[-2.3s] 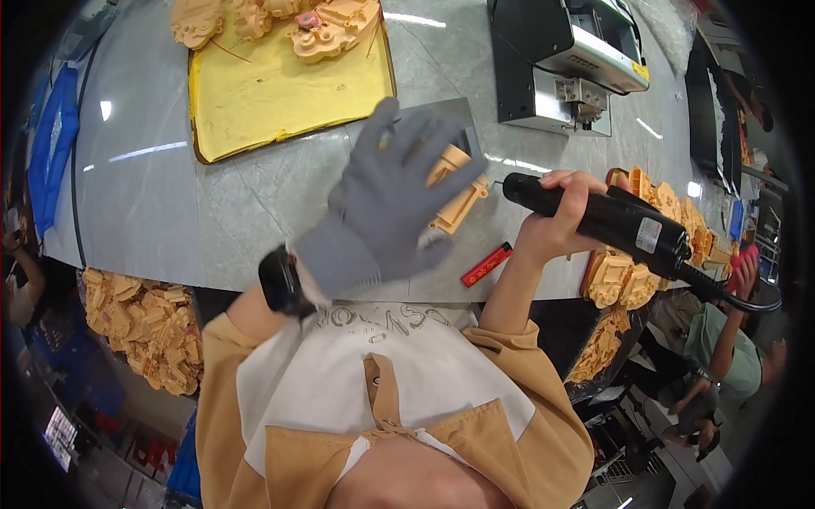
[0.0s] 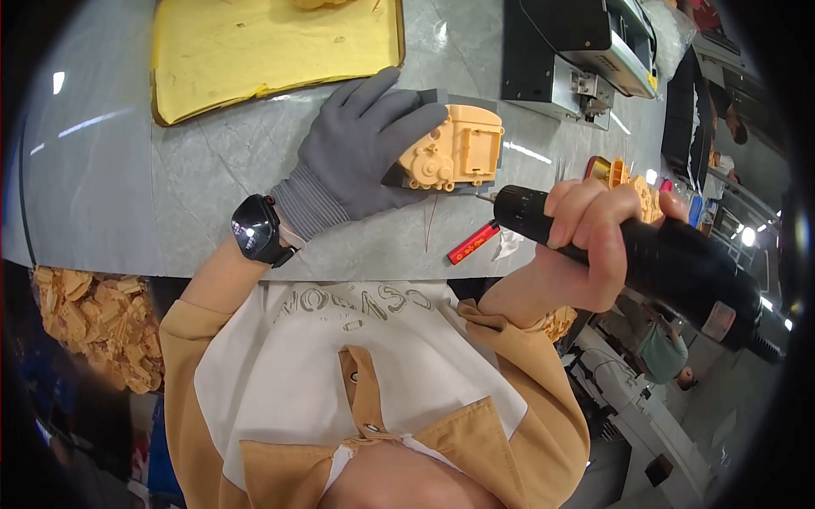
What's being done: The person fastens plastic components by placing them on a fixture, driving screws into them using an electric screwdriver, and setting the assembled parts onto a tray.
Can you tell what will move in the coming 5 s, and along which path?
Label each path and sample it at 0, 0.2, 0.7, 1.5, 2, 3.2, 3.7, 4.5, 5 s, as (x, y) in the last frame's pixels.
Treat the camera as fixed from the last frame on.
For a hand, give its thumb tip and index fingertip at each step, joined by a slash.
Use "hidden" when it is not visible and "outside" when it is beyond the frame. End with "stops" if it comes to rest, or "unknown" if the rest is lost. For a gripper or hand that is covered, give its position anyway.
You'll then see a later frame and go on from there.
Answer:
black electric screwdriver: (643, 258) (632, 234) (639, 231) (638, 239) (621, 250) (608, 284) (582, 263) (573, 263) (712, 170)
right hand: (610, 227)/(679, 183) (608, 204)/(661, 157) (626, 204)/(668, 159) (611, 209)/(661, 174) (580, 207)/(653, 195) (636, 374)/(696, 257) (529, 236)/(655, 187) (498, 227)/(587, 200) (702, 123)/(729, 127)

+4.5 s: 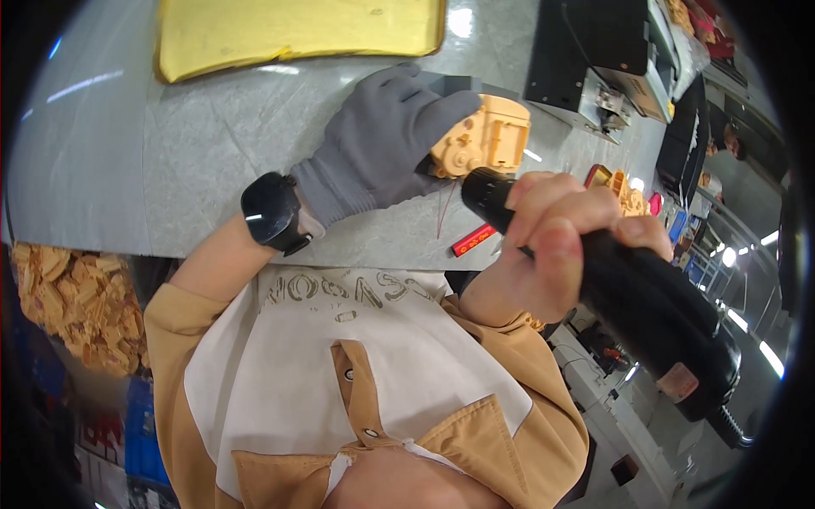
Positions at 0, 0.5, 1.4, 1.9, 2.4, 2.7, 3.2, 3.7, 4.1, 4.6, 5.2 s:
black electric screwdriver: (618, 277) (713, 200) (673, 185) (661, 150) (659, 161) (660, 239) (615, 212) (606, 226) (605, 220) (611, 236) (607, 238)
orange plastic gearbox housing: (481, 137) (473, 140) (469, 140) (471, 138) (471, 138) (479, 135) (494, 129) (53, 299) hidden hidden hidden
orange plastic gearbox housing: hidden outside outside outside outside outside outside outside outside outside (498, 149)
left hand: (434, 173)/(477, 103) (434, 170)/(469, 99) (443, 178)/(459, 94) (441, 179)/(455, 94) (445, 180)/(458, 95) (458, 169)/(459, 71) (467, 143)/(477, 78) (58, 317)/(58, 292) (162, 119)/(75, 76) outside (476, 144)/(504, 103)
right hand: (550, 235)/(636, 224) (712, 158)/(734, 165) (632, 113)/(701, 97) (607, 76)/(675, 65) (677, 186)/(702, 142) (687, 266)/(697, 205) (609, 179)/(636, 180) (619, 204)/(619, 199) (607, 195)/(635, 183) (599, 201)/(637, 196) (592, 192)/(634, 194)

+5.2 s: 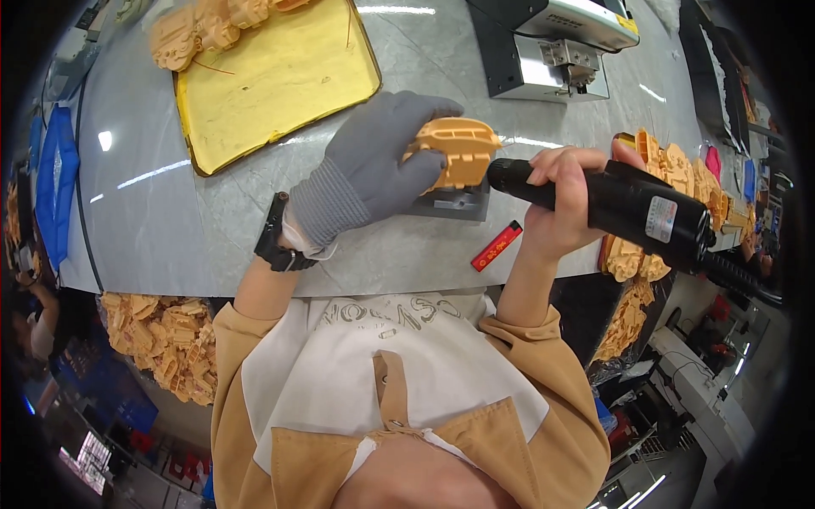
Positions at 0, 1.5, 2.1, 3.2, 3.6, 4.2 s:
black electric screwdriver: (605, 204) (713, 103) (623, 226) (596, 172) (561, 161) (582, 164)
orange plastic gearbox housing: (452, 153) (433, 163) (449, 142) stops
left hand: (426, 156)/(444, 109) (443, 209)/(432, 125) (437, 188)/(432, 114) (438, 185)/(431, 116) (441, 180)/(431, 116) (441, 189)/(430, 114)
right hand: (562, 157)/(621, 139) (702, 58)/(726, 50) (609, 210)/(687, 155) (573, 139)/(627, 75) (575, 166)/(586, 98) (582, 170)/(603, 76)

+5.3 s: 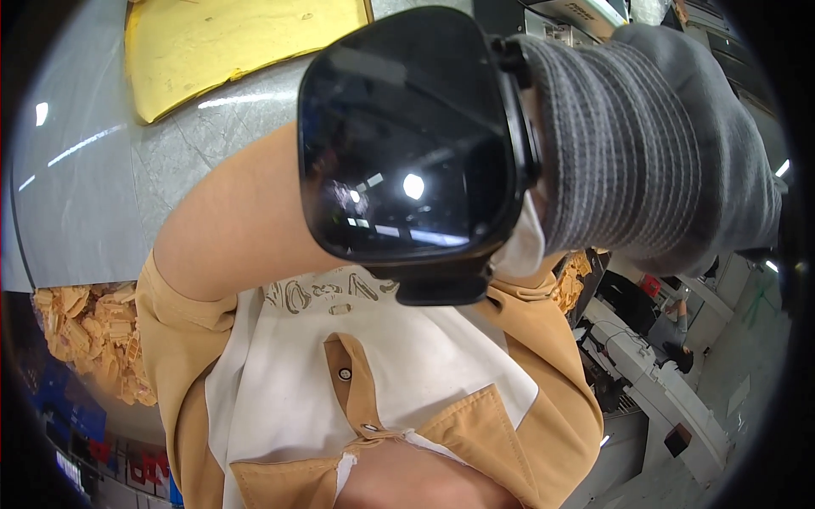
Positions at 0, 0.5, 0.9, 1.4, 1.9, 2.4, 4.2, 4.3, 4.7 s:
black electric screwdriver: (762, 227) (746, 253) (633, 175) (685, 96) (701, 105) (642, 234) (607, 139) (610, 140) (617, 150)
left hand: (631, 160)/(679, 130) (535, 141)/(591, 95) (415, 159)/(426, 73) (410, 147)/(409, 58) (409, 148)/(414, 58) (412, 148)/(418, 56) (422, 145)/(430, 84) stops
right hand: (539, 193)/(610, 149) (527, 161)/(591, 130) (588, 136)/(647, 103) (659, 55)/(689, 60) (694, 68)/(720, 81) (634, 214)/(703, 176) (589, 115)/(628, 60) (595, 119)/(632, 64) (610, 135)/(652, 84)

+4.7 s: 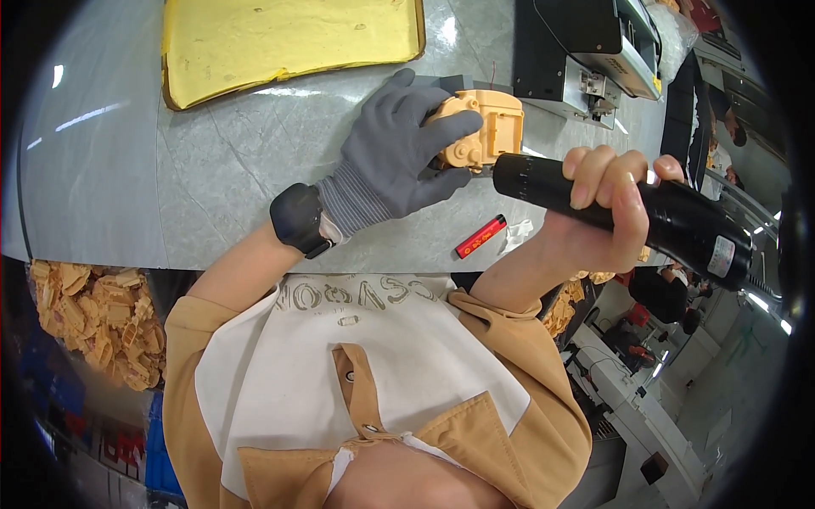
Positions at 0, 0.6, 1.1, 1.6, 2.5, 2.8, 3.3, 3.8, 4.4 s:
black electric screwdriver: (634, 207) (629, 205) (628, 217) (623, 239) (624, 229) (620, 228) (612, 226) (682, 237) (679, 221)
left hand: (455, 171)/(474, 119) (453, 172)/(474, 118) (460, 178)/(475, 119) (453, 176)/(474, 116) (448, 173)/(475, 115) (446, 172)/(476, 115) (445, 169)/(474, 116) (454, 173)/(467, 96) (447, 170)/(454, 85)
right hand: (631, 194)/(673, 154) (622, 190)/(662, 150) (622, 200)/(667, 160) (600, 211)/(670, 187) (608, 206)/(673, 173) (598, 202)/(668, 174) (567, 198)/(632, 153) (695, 214)/(721, 196) (680, 200)/(728, 175)

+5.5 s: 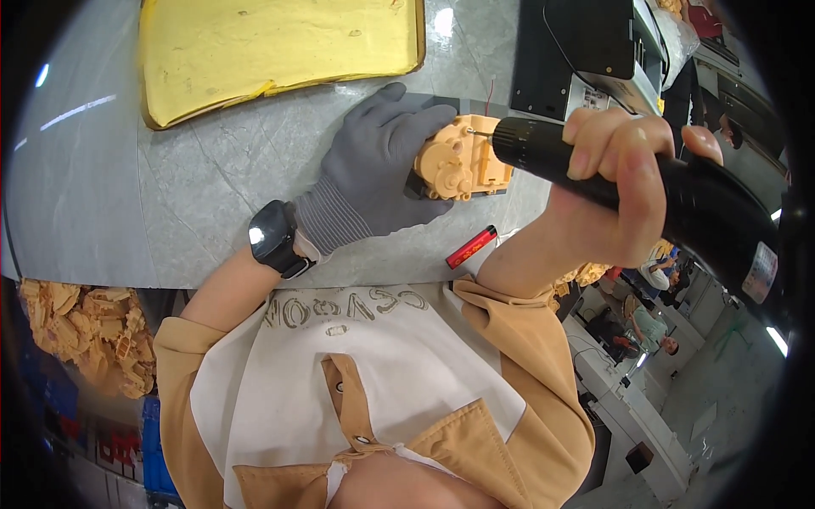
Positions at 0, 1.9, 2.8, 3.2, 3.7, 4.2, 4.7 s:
black electric screwdriver: (656, 191) (624, 213) (619, 277) (603, 241) (604, 237) (605, 235) (702, 206)
orange plastic gearbox housing: (465, 158) (60, 329) hidden hidden hidden hidden hidden
orange plastic gearbox housing: hidden hidden outside (494, 165) (512, 156) (555, 180) (459, 151)
left hand: (441, 189)/(451, 114) (59, 364)/(62, 342) (283, 44)/outside (445, 175)/(497, 136) (449, 159)/(504, 155) (535, 191)/(618, 135) (443, 190)/(481, 114)
right hand: (634, 159)/(702, 124) (633, 192)/(650, 182) (620, 259)/(642, 246) (591, 218)/(619, 199) (593, 206)/(618, 193) (591, 205)/(614, 191) (701, 168)/(726, 177)

